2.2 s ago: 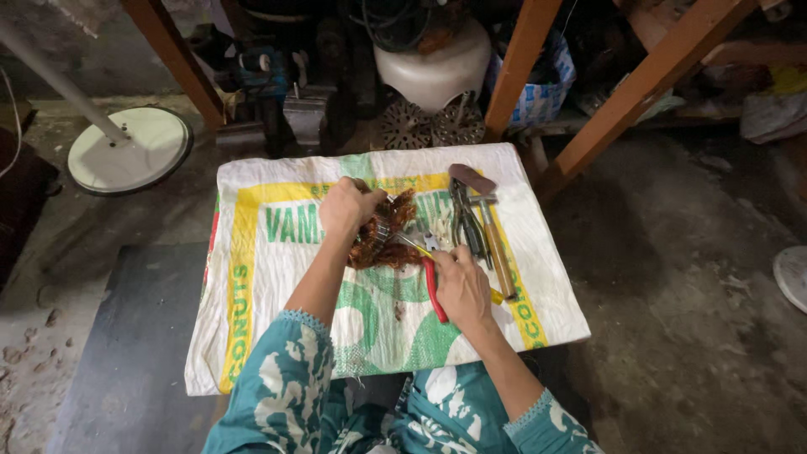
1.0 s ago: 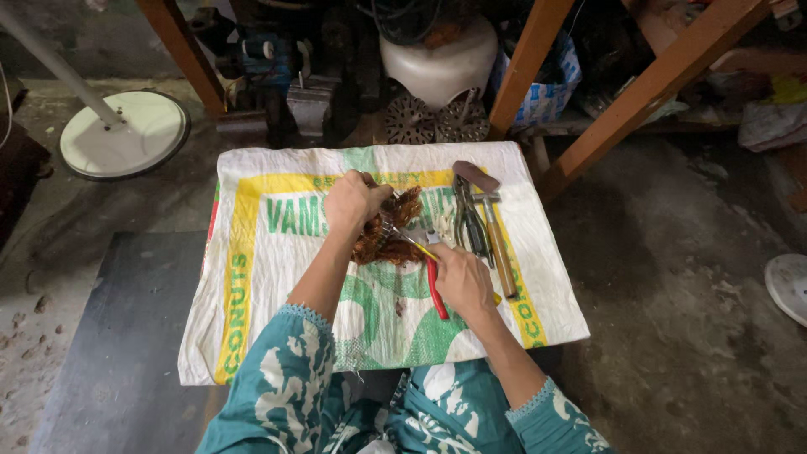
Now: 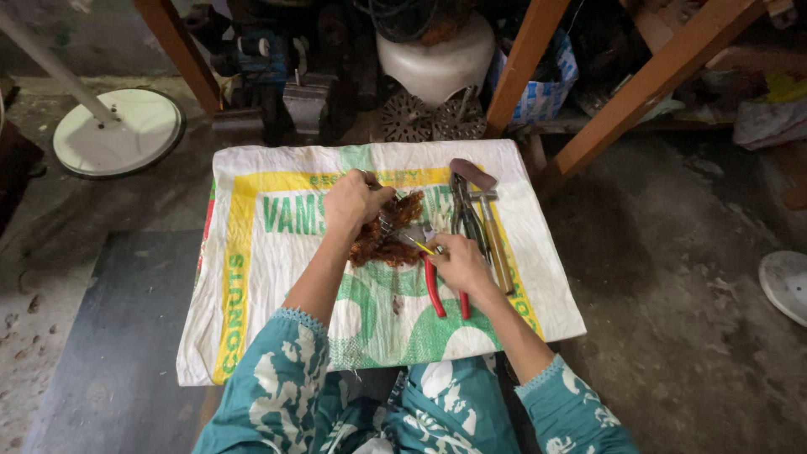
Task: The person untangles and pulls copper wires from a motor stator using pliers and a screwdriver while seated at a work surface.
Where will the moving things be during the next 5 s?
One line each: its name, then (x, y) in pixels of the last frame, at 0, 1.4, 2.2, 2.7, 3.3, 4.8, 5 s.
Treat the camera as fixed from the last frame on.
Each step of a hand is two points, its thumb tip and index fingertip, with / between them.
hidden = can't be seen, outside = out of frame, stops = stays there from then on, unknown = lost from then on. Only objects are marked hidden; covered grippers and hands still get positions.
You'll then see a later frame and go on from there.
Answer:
motor stator with copper wires: (381, 226) (365, 229) (370, 228) (369, 228) (363, 230) (381, 224) (381, 225)
yellow-handled screwdriver: (438, 256) (440, 261) (444, 263) (445, 261) (432, 257) (406, 288) (406, 288)
left hand: (393, 191)/(375, 189) (383, 201)/(383, 198) (385, 199)/(376, 195) (382, 202)/(378, 198) (384, 212)/(387, 202) (395, 198)/(375, 193) (396, 200)/(378, 194)
right hand: (432, 257)/(431, 243) (429, 256)/(428, 249) (430, 252)/(429, 248) (427, 252)/(424, 247) (411, 253)/(409, 249) (390, 231)/(390, 225) (384, 239)/(385, 229)

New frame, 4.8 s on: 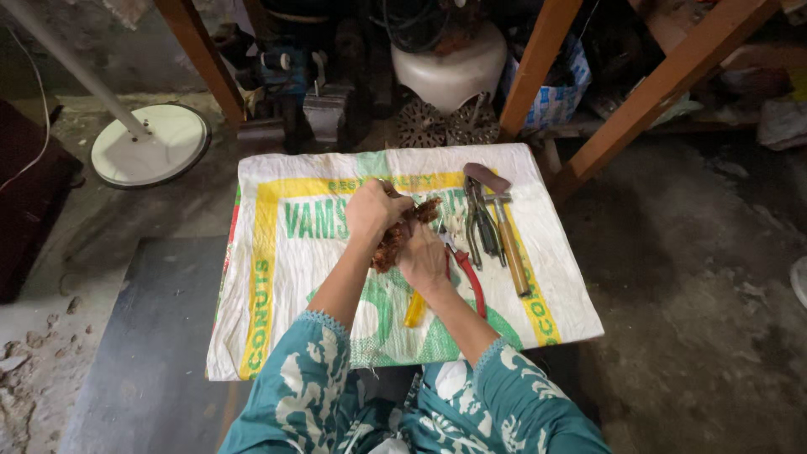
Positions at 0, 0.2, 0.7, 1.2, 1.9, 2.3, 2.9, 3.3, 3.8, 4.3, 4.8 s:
yellow-handled screwdriver: (421, 288) (421, 288) (421, 288) (421, 288) (421, 288) (421, 288) (421, 288) (420, 285) (435, 284) (467, 274) (458, 269)
right hand: (404, 234)/(404, 228) (399, 241)/(400, 232) (394, 241)/(401, 239) (397, 244)/(397, 234) (456, 225)/(463, 225) (442, 248)/(451, 238) (404, 280)/(435, 255) (408, 286)/(423, 264) (430, 281)/(439, 264) (475, 283)/(466, 263) (461, 275)/(454, 261)

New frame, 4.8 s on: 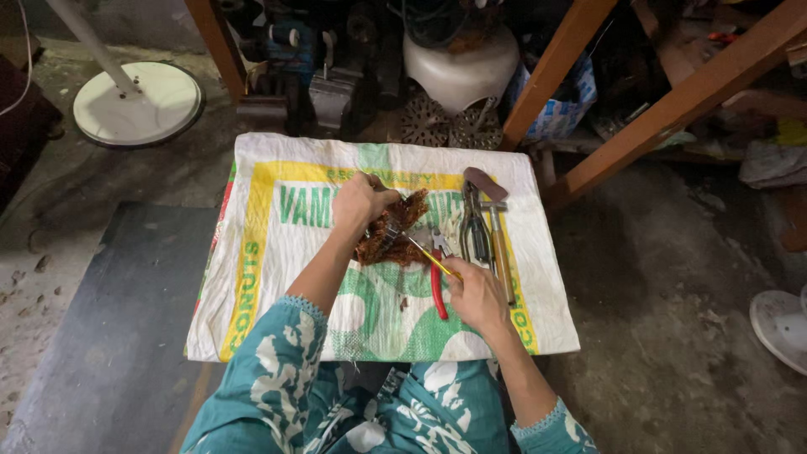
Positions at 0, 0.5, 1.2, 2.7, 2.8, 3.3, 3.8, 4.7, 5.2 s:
left hand: (397, 196)/(372, 189) (398, 196)/(374, 188) (399, 199)/(384, 194) (403, 200)/(387, 190) (403, 199)/(387, 191) (396, 202)/(385, 197) (391, 201)/(381, 196) (392, 204)/(387, 200) (390, 210)/(390, 204)

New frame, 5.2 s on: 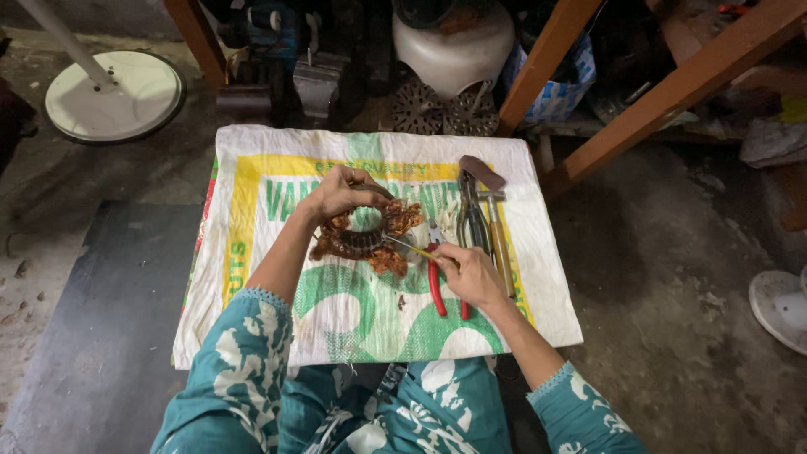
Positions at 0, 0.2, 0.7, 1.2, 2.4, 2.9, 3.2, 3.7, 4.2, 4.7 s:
motor stator with copper wires: (362, 223) (362, 223) (374, 228) stops
yellow-handled screwdriver: (438, 260) (434, 258) (439, 269) (432, 271) (417, 273) (417, 273) (417, 273) (416, 276) (454, 276) (436, 266)
left hand: (379, 203)/(380, 197) (383, 203)/(388, 195) (383, 197)/(372, 189) (385, 194)/(369, 189) (398, 201)/(380, 188) (391, 200)/(378, 190) stops
right hand: (440, 261)/(435, 258) (436, 258)/(432, 255) (440, 266)/(438, 261) (418, 273)/(433, 251) (369, 235)/(378, 217) (438, 226)/(440, 226) (449, 228)/(454, 218) (402, 280)/(431, 260) (454, 285)/(457, 258) (447, 279)/(437, 260)

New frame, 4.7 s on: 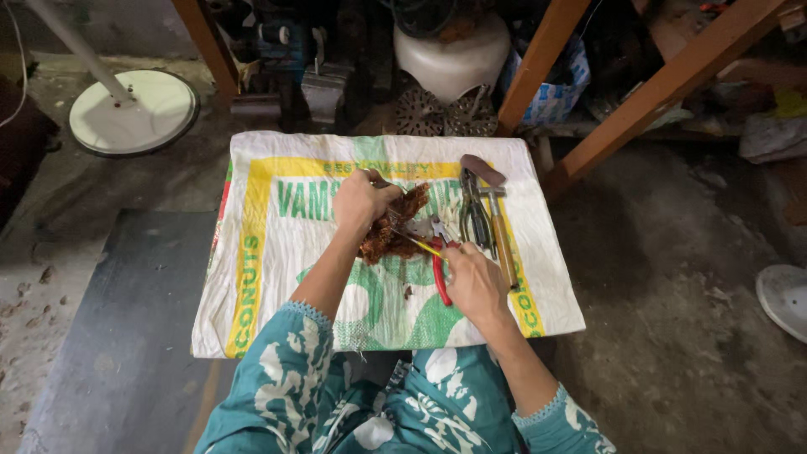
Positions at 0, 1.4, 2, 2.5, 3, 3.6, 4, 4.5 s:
motor stator with copper wires: (388, 221) (389, 221) (390, 221) (389, 222) (390, 222) (383, 223) (378, 221) (371, 222)

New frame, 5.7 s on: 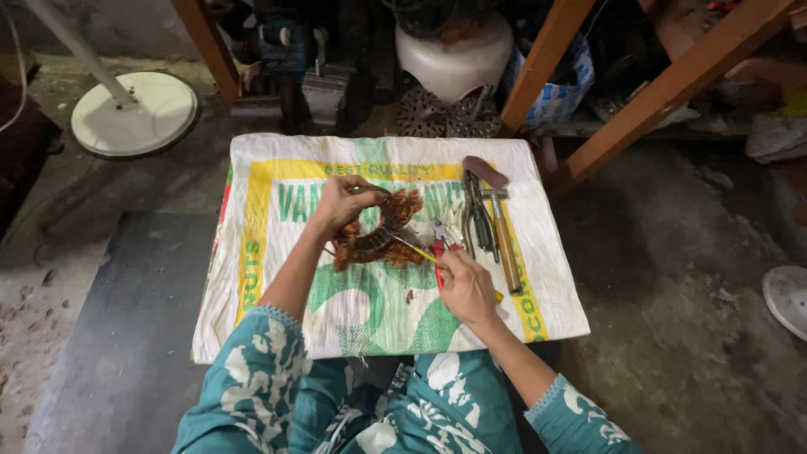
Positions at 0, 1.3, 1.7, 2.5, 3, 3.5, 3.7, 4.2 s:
yellow-handled screwdriver: (443, 264) (445, 264) (443, 265) (422, 260) (450, 263) (427, 269) stops
right hand: (448, 270)/(440, 260) (447, 270)/(441, 261) (443, 268)/(440, 263) (419, 263)/(413, 255) (457, 271)/(449, 252) (422, 281)/(449, 248) (428, 278)/(450, 255) (430, 279)/(444, 269)

